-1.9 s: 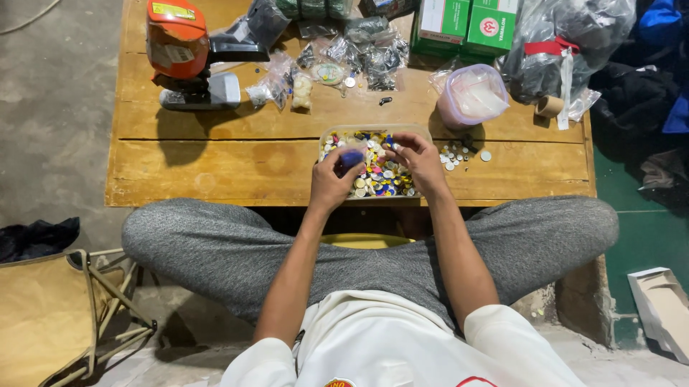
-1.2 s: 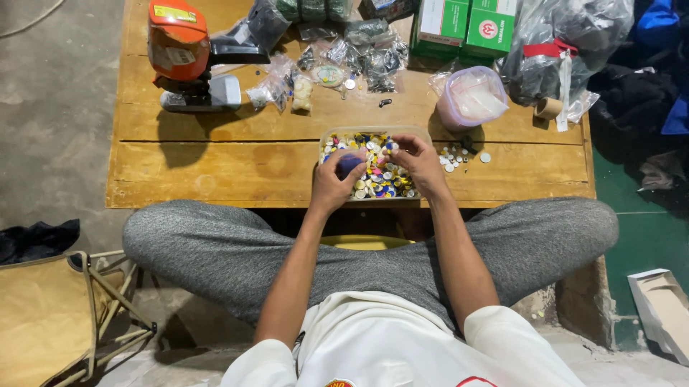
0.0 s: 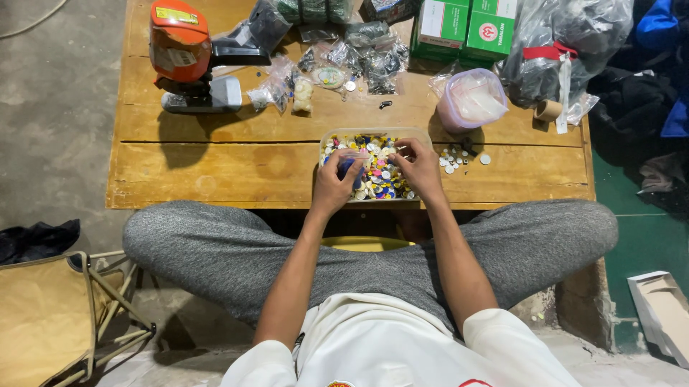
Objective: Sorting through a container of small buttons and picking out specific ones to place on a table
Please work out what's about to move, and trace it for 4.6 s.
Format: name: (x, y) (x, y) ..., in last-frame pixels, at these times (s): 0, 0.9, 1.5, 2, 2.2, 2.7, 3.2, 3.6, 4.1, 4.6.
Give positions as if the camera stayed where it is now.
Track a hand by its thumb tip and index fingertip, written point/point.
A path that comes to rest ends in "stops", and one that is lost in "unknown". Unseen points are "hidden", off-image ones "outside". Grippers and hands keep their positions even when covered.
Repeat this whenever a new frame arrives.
left hand: (365, 162)/(360, 153) (360, 160)/(357, 154) (368, 166)/(367, 159) (376, 172)/(371, 163) (377, 173)/(374, 166) (371, 168)/(372, 165) (376, 176)/(369, 164) (374, 174)/(368, 164) stops
right hand: (389, 156)/(396, 144) (390, 151)/(393, 143) (387, 151)/(388, 142) (375, 163)/(376, 154) (375, 163)/(375, 154) (380, 166)/(380, 153) (382, 170)/(377, 162) (383, 164)/(381, 158) (385, 166)/(384, 160) (384, 164)/(381, 154)

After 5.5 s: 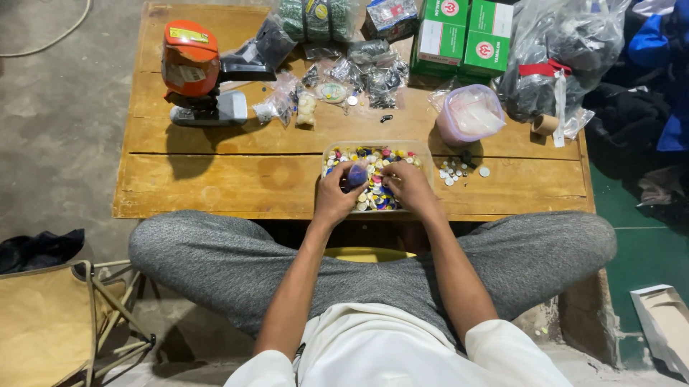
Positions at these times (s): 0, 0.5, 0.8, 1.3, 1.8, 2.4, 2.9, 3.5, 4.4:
left hand: (369, 185)/(359, 165) (370, 184)/(365, 169) (374, 185)/(363, 174) (364, 176)/(362, 168) (369, 176)/(359, 171) (379, 190)/(372, 177) (368, 178)/(365, 176) stops
right hand: (386, 182)/(381, 173) (394, 165)/(390, 157) (399, 164)/(393, 153) (394, 174)/(389, 162) (385, 175)/(385, 169) (378, 171)/(377, 165) (379, 182)/(375, 170) (379, 176)/(379, 168) (384, 174)/(380, 166)

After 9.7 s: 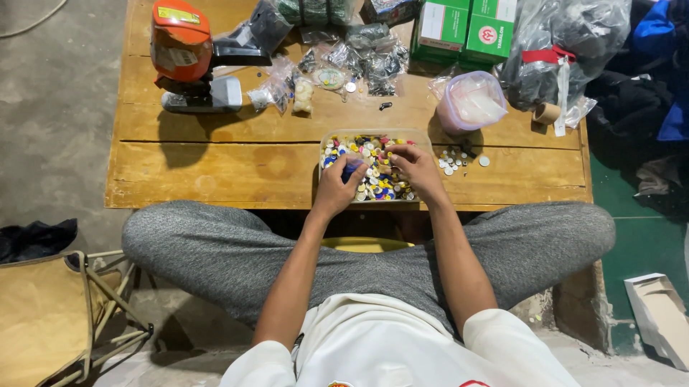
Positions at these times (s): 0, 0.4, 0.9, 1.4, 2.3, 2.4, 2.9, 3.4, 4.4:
left hand: (368, 166)/(361, 169) (368, 166)/(362, 158) (360, 164)/(354, 153) (368, 167)/(358, 155) (363, 163)/(363, 162) (362, 162)/(363, 163) (367, 168)/(364, 162) (375, 173)/(371, 165) (370, 169)/(363, 161)
right hand: (387, 156)/(385, 145) (392, 157)/(389, 143) (378, 170)/(374, 161) (383, 160)/(383, 154) (392, 155)/(391, 151) (392, 155)/(391, 150) (391, 152)/(393, 144) (390, 152)/(387, 145) (382, 163)/(381, 155)

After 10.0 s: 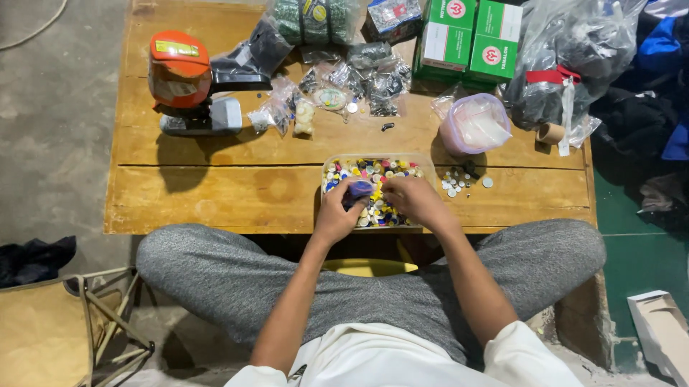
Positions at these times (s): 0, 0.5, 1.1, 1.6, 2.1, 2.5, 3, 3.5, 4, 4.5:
right hand: (387, 197)/(383, 190) (391, 202)/(388, 196) (392, 195)/(383, 189) (390, 194)/(380, 184) (383, 185)/(379, 174) (391, 183)/(386, 173) (401, 181)/(392, 171) (371, 194)/(368, 179) (386, 187)/(381, 176) (385, 189)/(384, 174)

